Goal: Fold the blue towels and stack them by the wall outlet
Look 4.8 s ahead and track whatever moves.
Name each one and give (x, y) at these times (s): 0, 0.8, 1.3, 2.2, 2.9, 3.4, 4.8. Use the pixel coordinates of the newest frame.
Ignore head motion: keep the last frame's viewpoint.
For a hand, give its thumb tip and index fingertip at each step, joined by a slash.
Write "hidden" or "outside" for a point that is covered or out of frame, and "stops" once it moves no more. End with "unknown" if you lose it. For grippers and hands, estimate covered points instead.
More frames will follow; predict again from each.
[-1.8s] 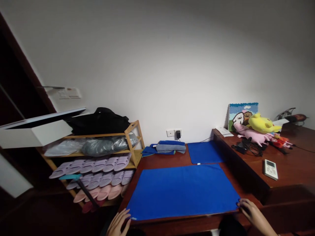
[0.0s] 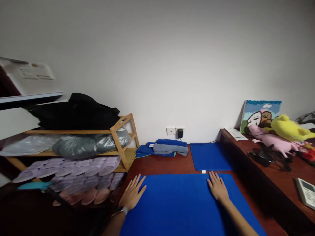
right hand: (208, 180)/(210, 172) (203, 177)/(205, 168) (193, 183)/(195, 174) (214, 179)/(216, 171) (214, 183)/(217, 175) (226, 182)/(228, 175) (241, 215)/(240, 201)

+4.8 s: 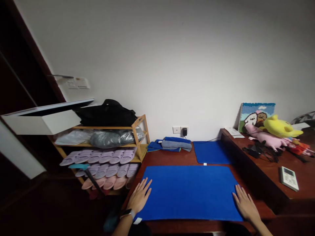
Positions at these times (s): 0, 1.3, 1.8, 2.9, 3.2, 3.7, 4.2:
left hand: (150, 189)/(152, 179) (156, 175)/(156, 168) (158, 174)/(157, 167) stops
right hand: (234, 197)/(235, 188) (173, 173)/(175, 166) (220, 174)/(222, 167) (197, 171)/(199, 165) (221, 171)/(222, 164) (187, 169)/(189, 163) (208, 174)/(210, 167)

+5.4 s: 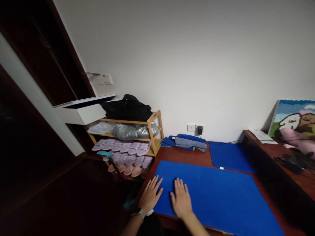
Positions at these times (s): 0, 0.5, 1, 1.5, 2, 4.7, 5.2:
blue towel with white tag: (207, 194) (207, 194) (207, 194) (207, 194) (207, 194) (174, 186) (174, 185)
left hand: (162, 188)/(163, 178) (162, 187)/(163, 177) (162, 186)/(163, 176) (162, 186)/(163, 176) (157, 183)/(161, 177) unknown
right hand: (174, 192)/(177, 180) (244, 213)/(241, 201) (233, 197)/(235, 187) (223, 178)/(225, 171) (249, 179)/(249, 174) (161, 165)/(158, 166) (160, 165)/(157, 166)

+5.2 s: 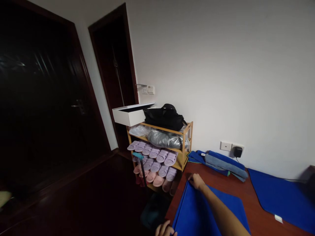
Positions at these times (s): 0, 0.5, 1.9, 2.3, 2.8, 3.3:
blue towel with white tag: (211, 214) (216, 220) outside outside outside (235, 229)
right hand: (191, 181)/(187, 181) (211, 179)/(207, 180) outside outside (308, 187)/(291, 177) outside/(243, 231)

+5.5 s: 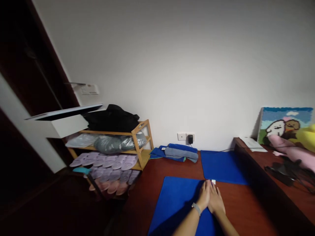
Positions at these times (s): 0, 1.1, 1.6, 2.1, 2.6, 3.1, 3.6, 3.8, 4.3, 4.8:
right hand: (206, 194)/(206, 183) (206, 191)/(207, 182) (205, 189)/(208, 181) (206, 191)/(209, 182) (206, 190)/(209, 182) (206, 189)/(209, 181) (206, 190)/(209, 182) (206, 190)/(208, 182) (207, 189)/(209, 180) (208, 208)/(211, 197)

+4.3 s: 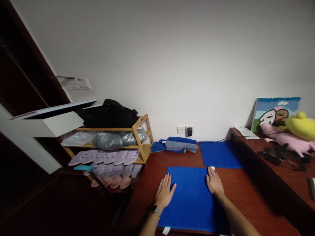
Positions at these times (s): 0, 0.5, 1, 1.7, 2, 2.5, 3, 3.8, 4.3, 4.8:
left hand: (174, 186)/(171, 175) (175, 184)/(171, 174) (214, 195)/(211, 182) (173, 187)/(169, 177) (183, 195)/(180, 180) (201, 211)/(198, 195) (166, 207)/(162, 192) (196, 201)/(192, 186) (174, 193)/(169, 181) (172, 193)/(169, 181)
right hand: (207, 175)/(208, 168) (209, 191)/(211, 181) (210, 195)/(209, 183) (209, 191)/(210, 181) (209, 198)/(211, 186) (210, 207)/(211, 195) (212, 207)/(215, 194) (212, 214)/(214, 199) (207, 191)/(209, 181) (204, 175)/(207, 168)

